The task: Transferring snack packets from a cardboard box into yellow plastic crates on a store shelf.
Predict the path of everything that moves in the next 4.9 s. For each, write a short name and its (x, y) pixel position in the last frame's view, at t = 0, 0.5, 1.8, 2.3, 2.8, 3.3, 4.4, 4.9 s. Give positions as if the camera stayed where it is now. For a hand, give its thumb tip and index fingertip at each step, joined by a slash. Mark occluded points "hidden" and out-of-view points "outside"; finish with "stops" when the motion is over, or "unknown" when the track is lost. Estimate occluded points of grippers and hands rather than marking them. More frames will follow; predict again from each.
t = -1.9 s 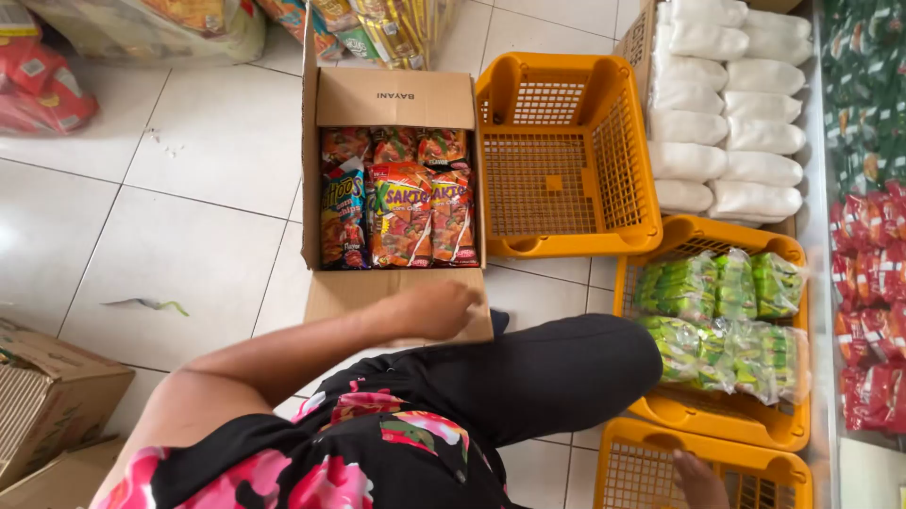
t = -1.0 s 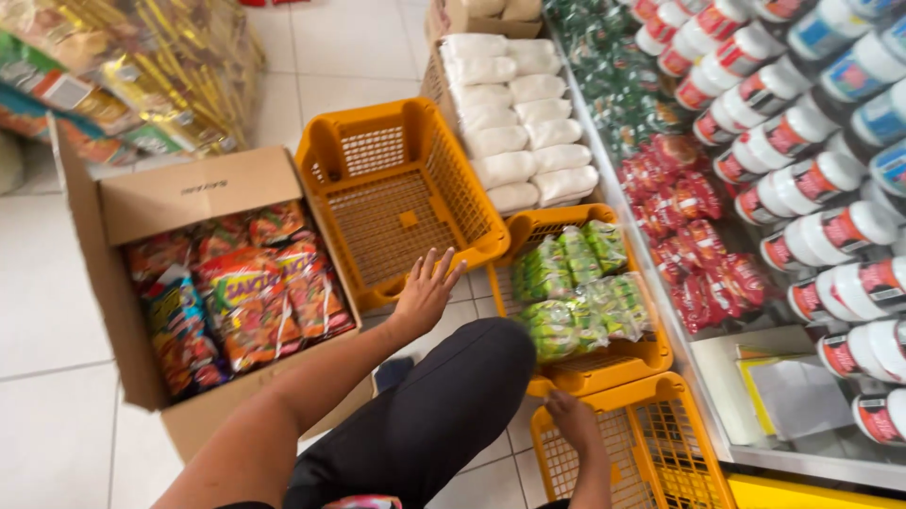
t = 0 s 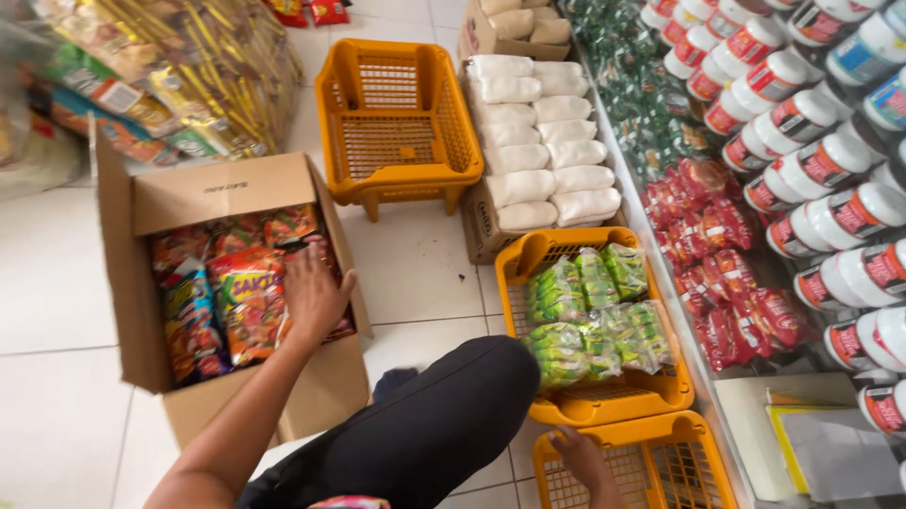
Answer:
cardboard box: (238, 290) (272, 276) (436, 312) (453, 297) stops
blue Tattoos snack packet: (193, 325) (193, 325) (193, 325) (434, 341) (514, 352) outside (696, 485) (721, 503)
left hand: (351, 275)/(320, 244) (374, 298)/(362, 290) (420, 294)/(415, 285) (428, 290)/(439, 274) (548, 327)/(549, 320) outside (699, 469)/(696, 467) outside/(739, 489)
right hand: (554, 441)/(555, 431) (598, 500)/(609, 487) outside outside outside outside (691, 492)/(705, 495) outside

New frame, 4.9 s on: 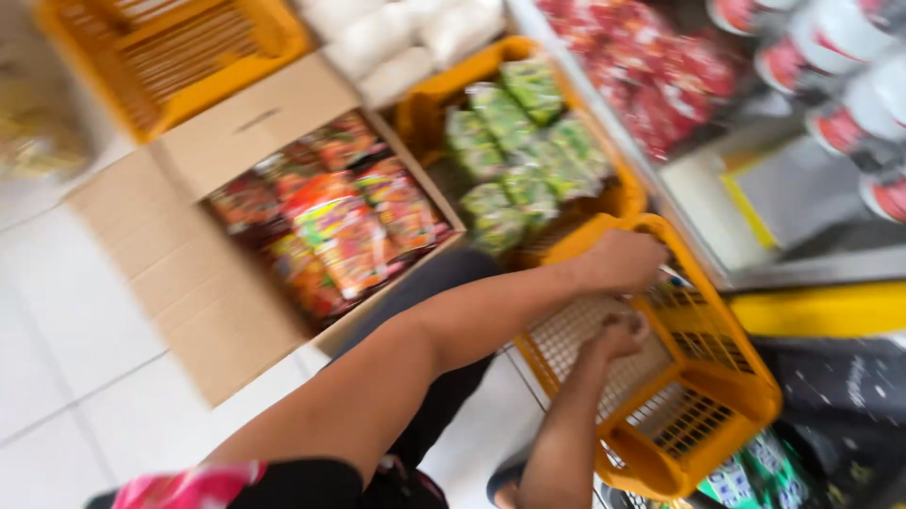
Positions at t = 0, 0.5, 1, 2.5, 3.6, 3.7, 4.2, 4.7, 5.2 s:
orange Sakto snack packet: (337, 233) (337, 233) (342, 252) (654, 286) (648, 303) (647, 307) (636, 303) (629, 298) (627, 321)
left hand: (662, 282)/(644, 270) (340, 281)/(330, 281) (366, 263)/(330, 267) (628, 288)/(638, 285) (629, 320)/(648, 296) (626, 317)/(648, 292) (620, 325)/(641, 291) (611, 326)/(622, 305) (684, 361)/(681, 351)
right hand: (622, 311)/(632, 311) (559, 280)/(559, 273) (545, 315)/(542, 303) (642, 359)/(653, 336) (649, 331)/(669, 326) (648, 330)/(672, 330) (641, 326)/(669, 325) (611, 339)/(637, 344) (595, 322)/(610, 311)

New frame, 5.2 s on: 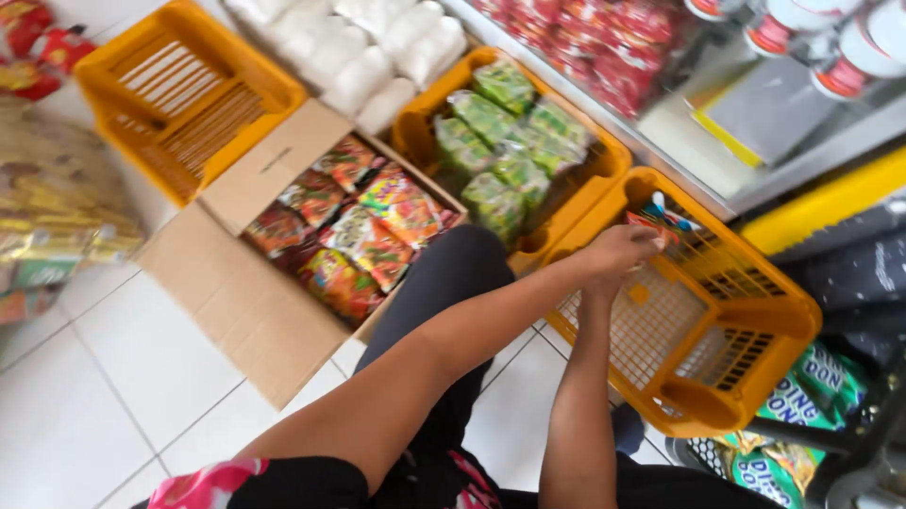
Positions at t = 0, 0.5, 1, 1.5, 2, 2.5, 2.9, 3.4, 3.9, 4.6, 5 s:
orange Sakto snack packet: (648, 229) (648, 229) (648, 229) (648, 229) (648, 229) (648, 229) (648, 229) (610, 305) (629, 295) (685, 314) (676, 288)
white Tattoos snack packet: (368, 246) (353, 254) (360, 246) (401, 193) (612, 255) (670, 308) (666, 324) (653, 289) (633, 272) (640, 266) (646, 270)
left hand: (663, 245)/(663, 242) (393, 260)/(376, 252) (362, 258)/(376, 261) (395, 255)/(400, 244) (606, 290)/(606, 271) (667, 288)/(667, 283) (666, 247)/(687, 229) (649, 271)/(650, 276) (663, 264)/(663, 267) (662, 265)/(648, 264) (653, 287)/(651, 280)
right hand: (588, 250)/(600, 237) (516, 245)/(514, 236) (426, 282)/(424, 270) (497, 291)/(493, 275) (620, 331)/(619, 308) (665, 333)/(679, 326) (667, 330)/(680, 332) (663, 301)/(680, 294) (659, 298)/(665, 285) (690, 319)/(704, 311) (671, 288)/(668, 283)

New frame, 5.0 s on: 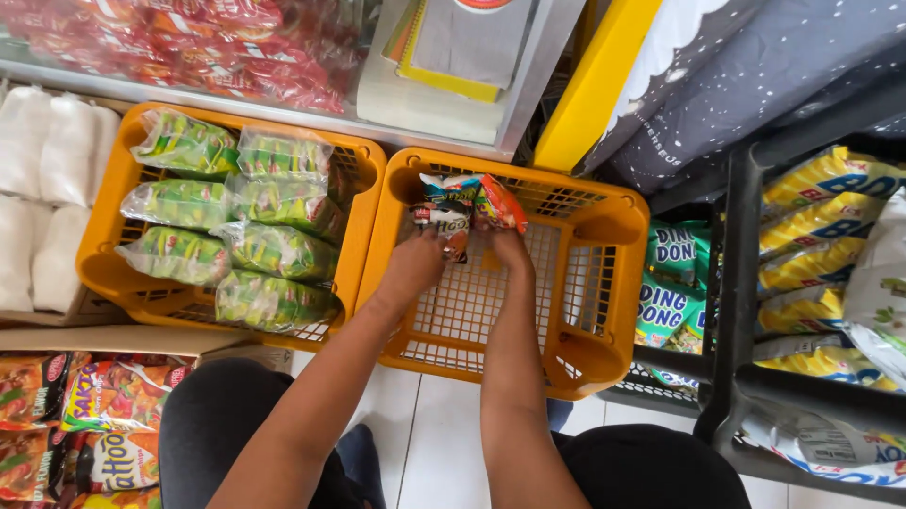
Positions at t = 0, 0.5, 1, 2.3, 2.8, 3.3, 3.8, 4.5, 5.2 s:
orange Sakto snack packet: (498, 205) (511, 206) (506, 207) (513, 176) stops
orange Sakto snack packet: (122, 392) (122, 392) (122, 392) (150, 393) (93, 416) (11, 419) (399, 238) (500, 245) (502, 209)
left hand: (443, 262)/(439, 254) (441, 264)/(435, 251) (440, 267)/(429, 258) (43, 447)/(78, 451) (72, 463)/(87, 450) outside (380, 354)/(360, 294) (454, 314)/(447, 297) (456, 356)/(460, 352)
right hand: (481, 225)/(477, 220) (519, 217)/(528, 200) (514, 217)/(526, 204) (31, 447)/(16, 424) (125, 455)/(122, 429) outside/(14, 481) (410, 322)/(408, 293) (500, 279)/(499, 271) (515, 229)/(513, 225)

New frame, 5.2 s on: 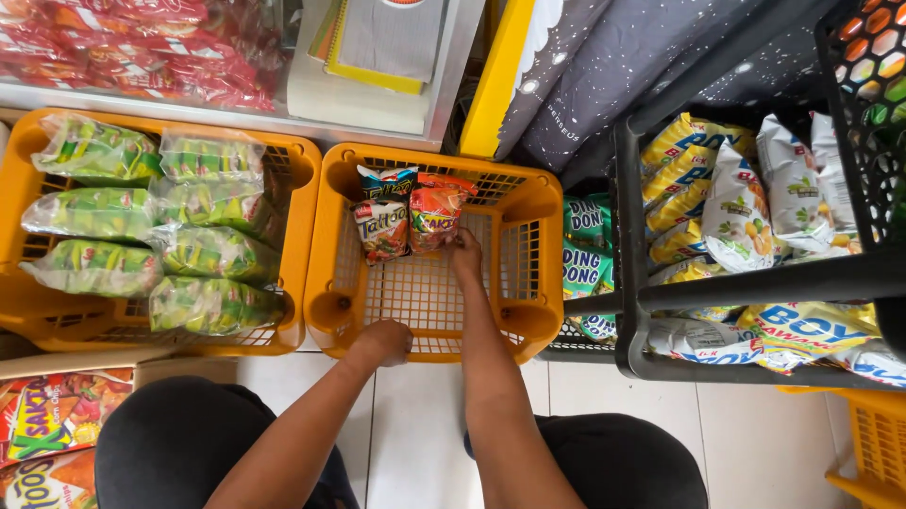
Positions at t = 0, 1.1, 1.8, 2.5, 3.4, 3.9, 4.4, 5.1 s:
orange Sakto snack packet: (435, 219) (459, 231) stops
yellow and red snack packet: outside outside (150, 487) (67, 455) (434, 320) (492, 260) (511, 235) (512, 225)
left hand: (401, 356)/(405, 352) (186, 402)/(190, 391) outside outside (459, 352)/(450, 334) (449, 344)/(437, 327) (464, 359)/(455, 348) (458, 349)/(459, 346)
right hand: (448, 235)/(445, 232) (209, 337)/(202, 349) outside/(163, 497) outside/(153, 504) (463, 361)/(463, 348) (516, 289)/(520, 275) (531, 245)/(531, 244) (477, 296)/(473, 296)

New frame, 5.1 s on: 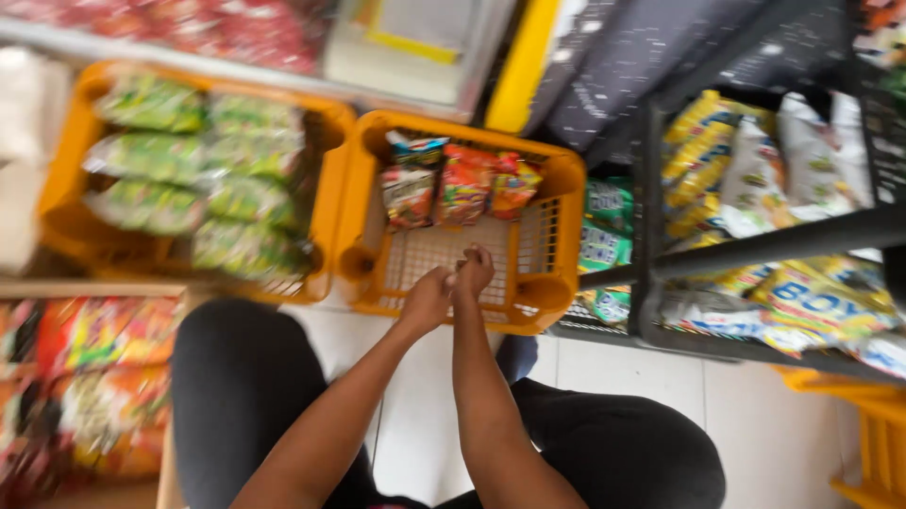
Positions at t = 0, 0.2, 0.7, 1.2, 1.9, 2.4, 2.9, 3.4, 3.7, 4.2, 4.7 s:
orange Sakto snack packet: (106, 334) (106, 334) (106, 334) (101, 367) (105, 315) (356, 248) (465, 233) (471, 213) (471, 219) (472, 233) (467, 265)
left hand: (450, 278)/(452, 278) (440, 267)/(439, 263) (198, 283)/(210, 289) (105, 363)/(114, 352) (136, 350)/(116, 318) (361, 273)/(353, 255) (448, 262)/(437, 235) (460, 245)/(448, 207) (455, 228)/(443, 210) (450, 249)/(437, 230) (379, 221)/(372, 205)
right hand: (474, 246)/(470, 247) (434, 239)/(433, 260) (250, 283)/(247, 292) (109, 444)/(108, 434) (182, 359)/(185, 313) (385, 288)/(385, 267) (465, 259)/(465, 257) (471, 232)/(483, 219) (467, 228)/(472, 228) (461, 251)/(492, 244) (398, 254)/(402, 247)

